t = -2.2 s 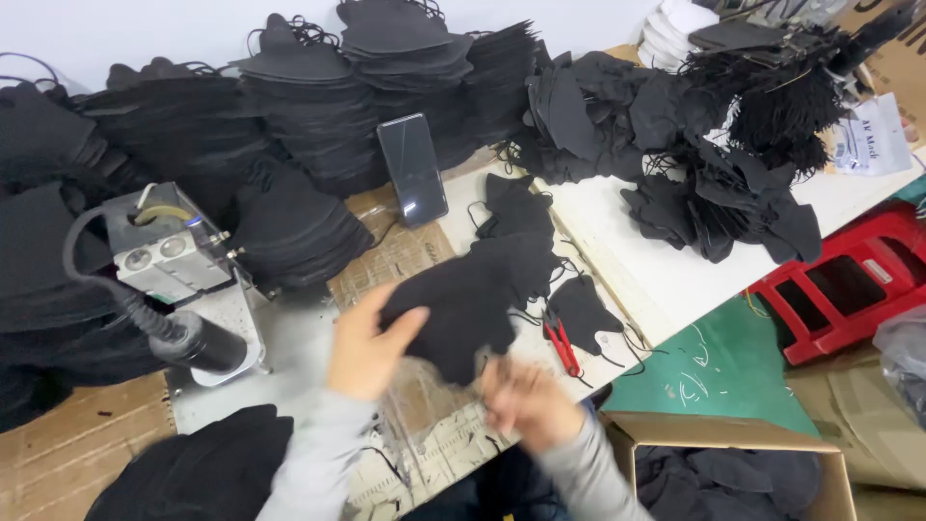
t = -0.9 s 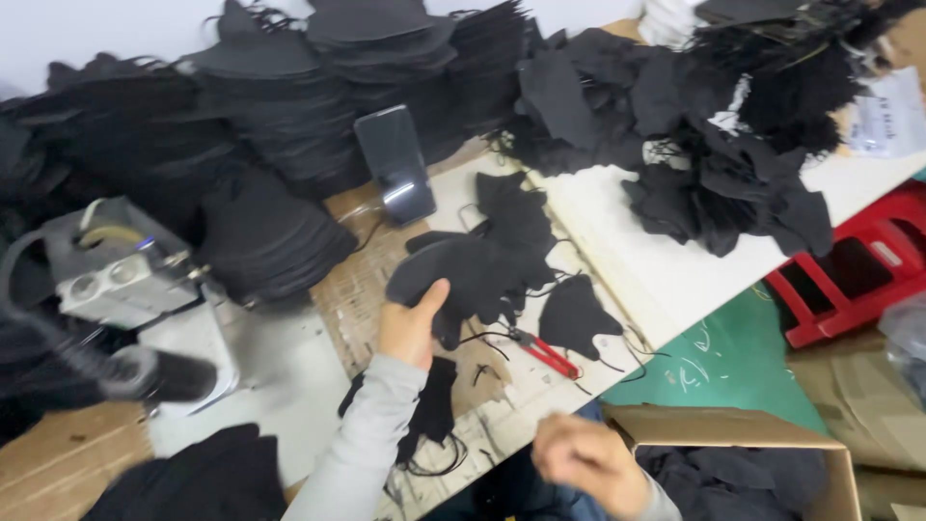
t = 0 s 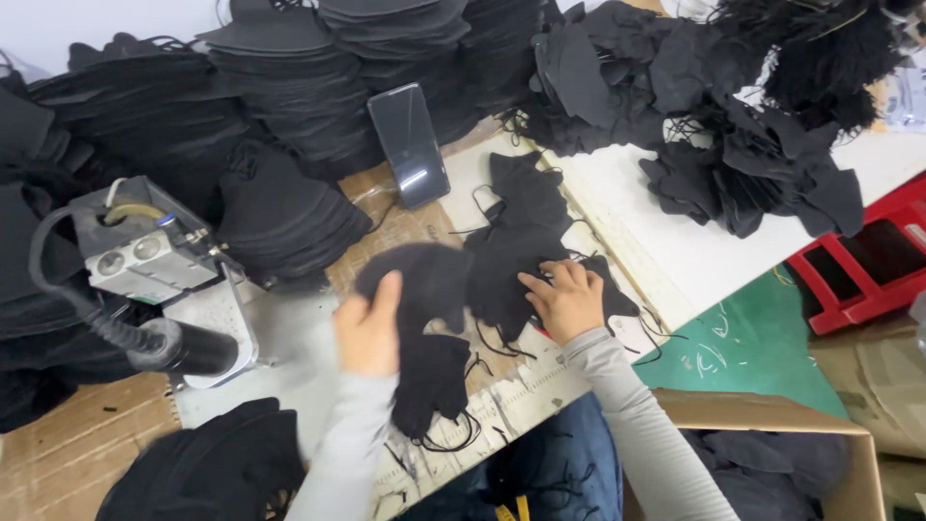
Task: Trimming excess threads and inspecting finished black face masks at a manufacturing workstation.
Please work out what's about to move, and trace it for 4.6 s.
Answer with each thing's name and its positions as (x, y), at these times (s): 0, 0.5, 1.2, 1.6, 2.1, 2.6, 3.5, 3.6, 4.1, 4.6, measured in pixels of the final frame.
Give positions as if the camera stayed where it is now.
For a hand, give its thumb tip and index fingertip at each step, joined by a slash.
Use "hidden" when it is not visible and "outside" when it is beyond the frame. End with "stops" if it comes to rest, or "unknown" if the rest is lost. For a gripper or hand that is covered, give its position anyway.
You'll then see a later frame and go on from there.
red-handled thread snips: (563, 340) (563, 340) (563, 340) (563, 340) (563, 340) (554, 343) (614, 397) (647, 373) (673, 413) (567, 464)
black face mask: (417, 285) (412, 387) (415, 410) stops
black face mask: (509, 278) (491, 285) (469, 382) (529, 353) hidden hidden hidden hidden hidden hidden
black face mask: hidden hidden (506, 275) (506, 275) (515, 289) (494, 273) (549, 328) (559, 333) (544, 353) (550, 358)
left hand: (401, 277)/(399, 285) (408, 379)/(365, 333) (477, 322)/(480, 311) (492, 331)/(493, 333) (495, 283)/(470, 251) (465, 291)/(458, 280) (562, 397)/(555, 363) (513, 383)/(507, 356) (529, 381)/(526, 391) (537, 382)/(539, 391)
right hand: (531, 297)/(523, 276) (522, 296)/(534, 278) (556, 328)/(553, 302) (576, 363)/(569, 360) (729, 490)/(733, 488) (553, 346)/(562, 324) (552, 369)/(567, 337) (591, 355)/(591, 344) (707, 393)/(651, 368) (557, 458)/(560, 418)

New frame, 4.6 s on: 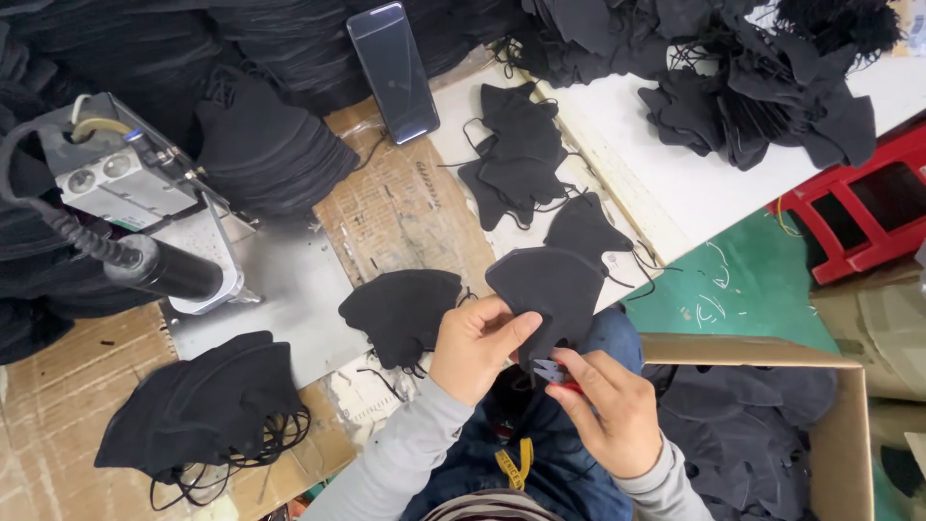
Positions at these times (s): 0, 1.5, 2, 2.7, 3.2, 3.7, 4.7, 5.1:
red-handled thread snips: (560, 378) (639, 348) (624, 228) (699, 316) (765, 391) (734, 374) (658, 330) (665, 312)
black face mask: (547, 294) (419, 312) (420, 298) (402, 299) stops
black face mask: (521, 174) (521, 174) (521, 174) (521, 174) (550, 186) (541, 175) (600, 301) (539, 267)
left hand: (533, 317)/(535, 326) (415, 339)/(407, 342) (405, 317)/(363, 282) (491, 182)/(482, 165) (525, 181)/(524, 177) (507, 222)/(508, 223) (565, 340)/(553, 305) (534, 301)/(534, 307)
right hand: (552, 391)/(556, 352) (612, 349)/(619, 336) (608, 247)/(621, 239) unknown

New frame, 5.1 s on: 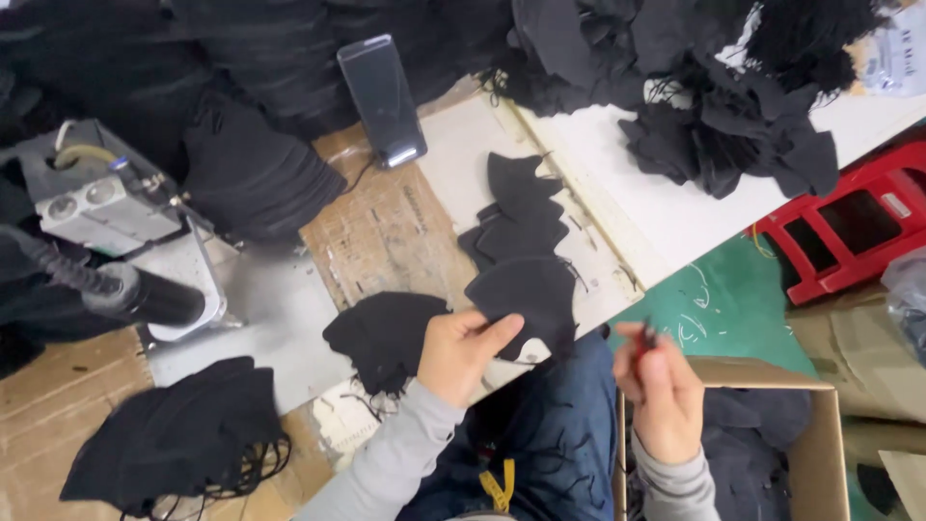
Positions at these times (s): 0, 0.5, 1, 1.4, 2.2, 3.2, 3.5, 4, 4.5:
red-handled thread snips: (645, 343) (622, 369) (579, 380) (574, 384) (564, 415) (642, 214) (612, 266) (628, 329) (612, 318)
black face mask: (525, 297) (547, 298) (514, 312) (513, 316) (509, 335) (380, 320) stops
black face mask: (518, 239) (518, 239) (518, 239) (518, 239) (518, 239) (549, 234) (537, 243) (509, 267) hidden
left hand: (519, 327)/(519, 332) (526, 325)/(532, 318) (502, 317)/(507, 298) (497, 321)/(504, 305) (493, 351)/(501, 326) (447, 276)/(438, 242) (511, 254)/(515, 246) (504, 280)/(506, 276) (488, 241)/(483, 233)
right hand: (646, 351)/(624, 331) (597, 376)/(604, 342) (575, 393)/(578, 351) (568, 395)/(571, 353) (574, 420)/(571, 384) (616, 227)/(609, 220) (595, 285)/(586, 275) (602, 332)/(586, 326) (726, 459)/(736, 444)

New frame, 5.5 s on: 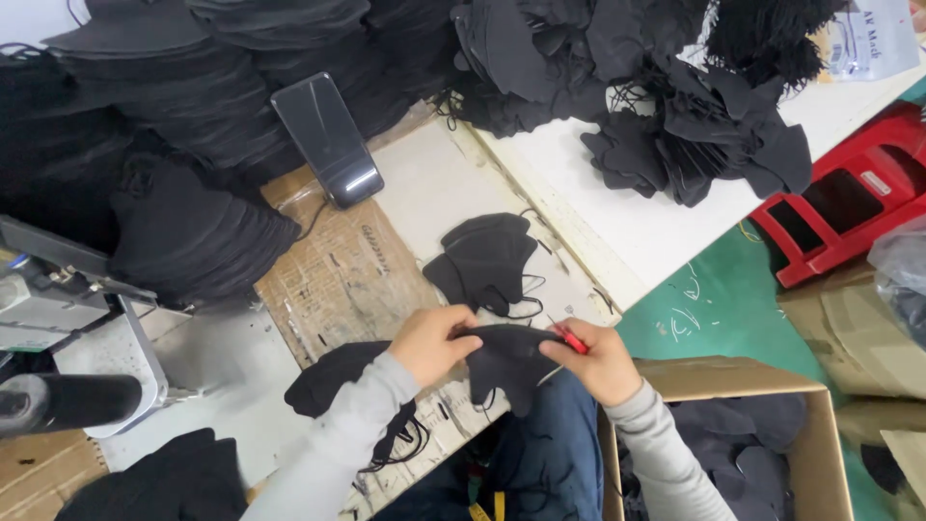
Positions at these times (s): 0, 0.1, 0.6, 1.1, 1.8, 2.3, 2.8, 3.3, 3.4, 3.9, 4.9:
red-handled thread snips: (570, 339) (566, 298) (553, 330) (610, 436) (747, 448) (765, 430) (767, 473) outside (749, 431) (571, 283) (546, 421)
black face mask: (509, 359) (500, 319) hidden hidden hidden hidden hidden hidden hidden hidden hidden
black face mask: (489, 258) (489, 258) (515, 280) (553, 396) (666, 460) (695, 429) (714, 455) hidden hidden hidden hidden
black face mask: hidden hidden (469, 284) (530, 274) (541, 253) (506, 321) (506, 321) (506, 321) (506, 321) (490, 319) (530, 387)
left hand: (476, 340)/(474, 331) (447, 331)/(447, 317) (441, 282)/(434, 269) (503, 271)/(492, 250) (498, 240)/(492, 228) (518, 268)/(488, 225) (661, 478)/(642, 480) outside/(556, 512) outside/(547, 506) (440, 350)/(419, 322) (517, 360)/(519, 355)
right hand: (550, 344)/(561, 335) (540, 311)/(560, 315) (544, 333)/(546, 315) (587, 432)/(587, 411) (704, 458)/(702, 434) (729, 427)/(742, 405) (727, 462)/(740, 484) (770, 495)/(791, 507) (721, 423)/(736, 422) (548, 296)/(560, 291) (540, 433)/(544, 397)

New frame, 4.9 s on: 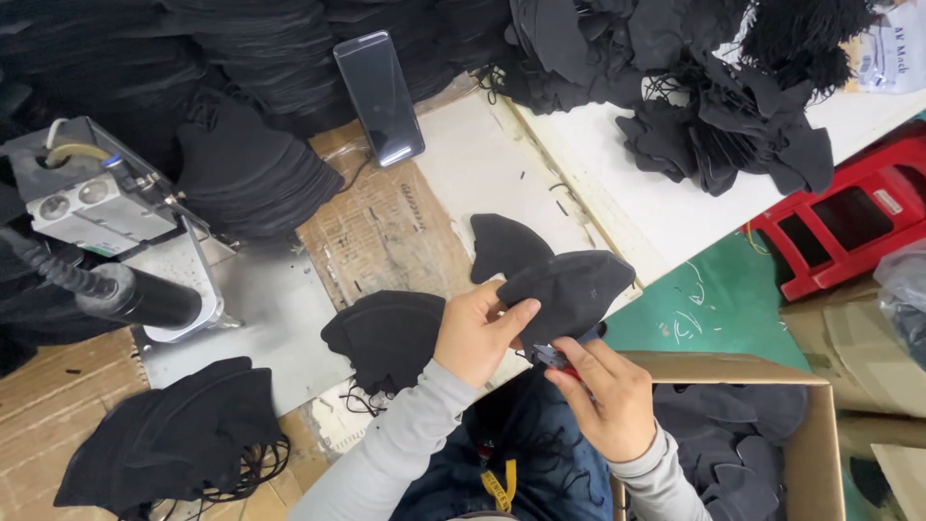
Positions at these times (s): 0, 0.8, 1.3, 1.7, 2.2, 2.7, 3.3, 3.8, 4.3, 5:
red-handled thread snips: (558, 363) (580, 375) (579, 267) (563, 275) (541, 368) (635, 177) (570, 330) (594, 269) (584, 259) (646, 243)
black face mask: (567, 292) (541, 296) (399, 340) (376, 334) hidden hidden hidden hidden hidden hidden
black face mask: (505, 245) (505, 245) (505, 245) (513, 284) (465, 295) (381, 332) (398, 332) (403, 328) (349, 336) (349, 336)
small bunch of black face masks: (658, 142) (658, 142) (658, 142) (658, 142) (658, 142) (656, 150) (537, 241) (534, 245) (519, 242) (519, 242)
black face mask: hidden hidden hidden hidden hidden hidden hidden hidden (531, 275) (563, 273)
left hand: (535, 304)/(536, 301) (506, 306)/(507, 275) (380, 351)/(367, 348) (462, 318)/(424, 272) (405, 299)/(396, 314) (358, 317)/(332, 300) (371, 360)/(335, 332) (346, 352)/(315, 331) (379, 342)/(365, 319) (437, 269)/(439, 255)
right hand: (551, 375)/(559, 340) (576, 390)/(582, 350) (558, 278)/(577, 266) (546, 284)/(559, 275) (526, 373)/(514, 379) (643, 180)/(662, 164) (570, 328)/(544, 290) (574, 278)/(587, 249) (563, 267)/(581, 248) (612, 249)/(614, 246)

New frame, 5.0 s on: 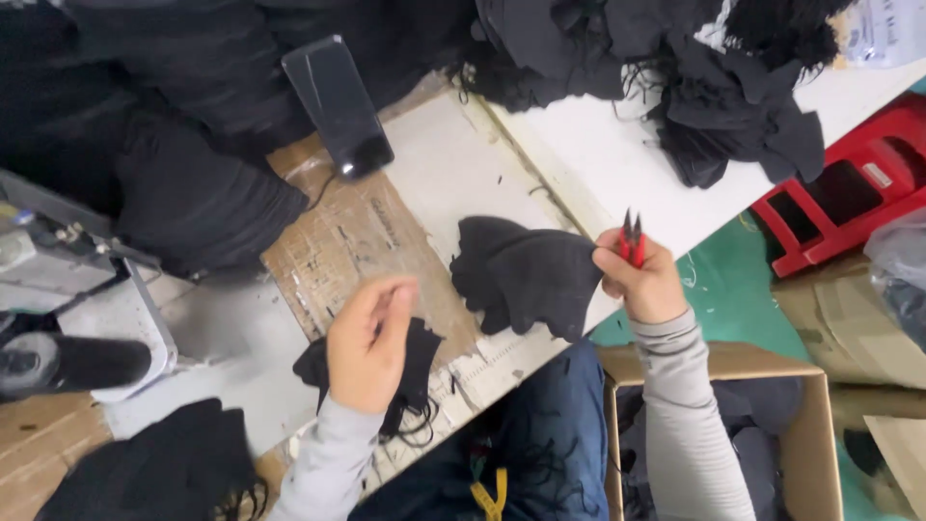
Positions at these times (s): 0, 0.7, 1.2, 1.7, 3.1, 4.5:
red-handled thread snips: (631, 243) (558, 406) (611, 415) (583, 377) (591, 250) (557, 250)
black face mask: (547, 278) (419, 335) (417, 348) (449, 341) (370, 368) hidden
black face mask: hidden (508, 273) (508, 273) (508, 273) (508, 279) (390, 370)
left hand: (413, 293)/(414, 277) (443, 293)/(451, 295) (447, 300)/(451, 311) (401, 321)/(421, 303) (456, 242)/(450, 241) (364, 363)/(328, 335)
right hand: (597, 251)/(598, 248) (522, 419)/(509, 409) (570, 424)/(564, 414) (562, 390)/(555, 386) (567, 277)/(567, 258) (528, 271)/(561, 247)

